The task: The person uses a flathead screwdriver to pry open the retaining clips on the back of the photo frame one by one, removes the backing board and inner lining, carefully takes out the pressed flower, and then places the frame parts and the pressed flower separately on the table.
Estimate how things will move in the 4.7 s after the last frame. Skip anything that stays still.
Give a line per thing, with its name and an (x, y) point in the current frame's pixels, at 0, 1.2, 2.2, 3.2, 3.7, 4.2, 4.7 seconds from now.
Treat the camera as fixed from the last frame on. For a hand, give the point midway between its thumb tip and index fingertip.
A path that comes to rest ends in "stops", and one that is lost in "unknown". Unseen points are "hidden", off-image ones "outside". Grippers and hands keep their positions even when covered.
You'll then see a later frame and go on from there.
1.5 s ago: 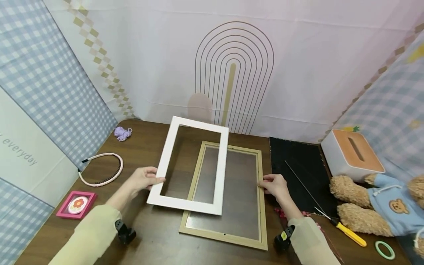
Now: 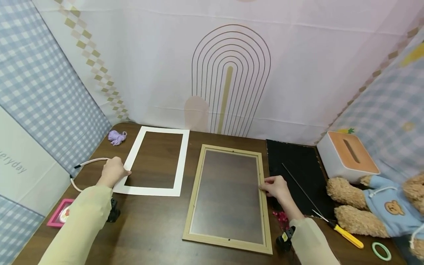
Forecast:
left hand: (128, 172) (161, 172) (199, 176) (201, 175) (199, 176) (198, 178) (197, 181)
right hand: (263, 185) (263, 184) (263, 183) (221, 191) (192, 221) (193, 226) (212, 221)

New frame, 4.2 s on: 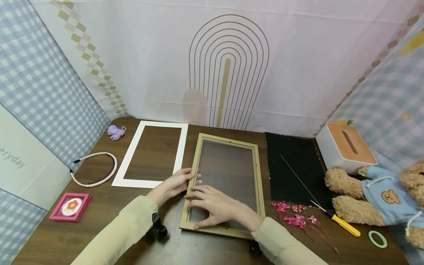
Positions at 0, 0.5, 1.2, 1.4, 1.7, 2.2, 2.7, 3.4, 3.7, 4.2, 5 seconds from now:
light wooden photo frame: (226, 184) (224, 185) (223, 184) (223, 183) (223, 182) (222, 181) (222, 182) (220, 199) (217, 212) (218, 219) (220, 220)
clear plastic sheet: (226, 183) (224, 184) (223, 182) (223, 180) (223, 181) (222, 180) (226, 180) (253, 154) (257, 142) (248, 129) (237, 141)
left hand: (198, 172) (197, 175) (196, 176) (195, 176) (195, 176) (194, 175) (193, 178) (186, 192) (182, 202) (182, 216) (183, 215)
right hand: (193, 218) (211, 213) (237, 213) (246, 203) (254, 204) (258, 196) (259, 187) (294, 161) (296, 147) (286, 124) (269, 123)

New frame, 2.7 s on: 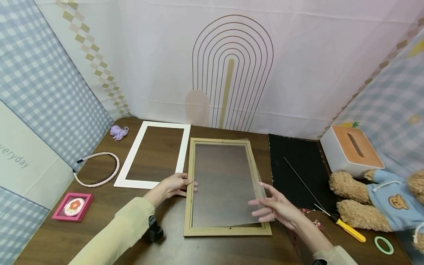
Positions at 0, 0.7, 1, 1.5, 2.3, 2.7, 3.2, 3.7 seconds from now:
light wooden photo frame: (224, 184) (222, 201) (219, 214) (220, 222) stops
clear plastic sheet: (228, 182) (256, 156) (259, 144) (251, 130) (239, 143) (233, 143) (233, 143) hidden
left hand: (195, 179) (187, 194) (183, 204) (183, 218) (184, 217) (185, 217) (186, 222) unknown
right hand: (261, 190) (298, 164) (299, 150) (290, 126) (273, 125) (267, 142) (273, 136) unknown

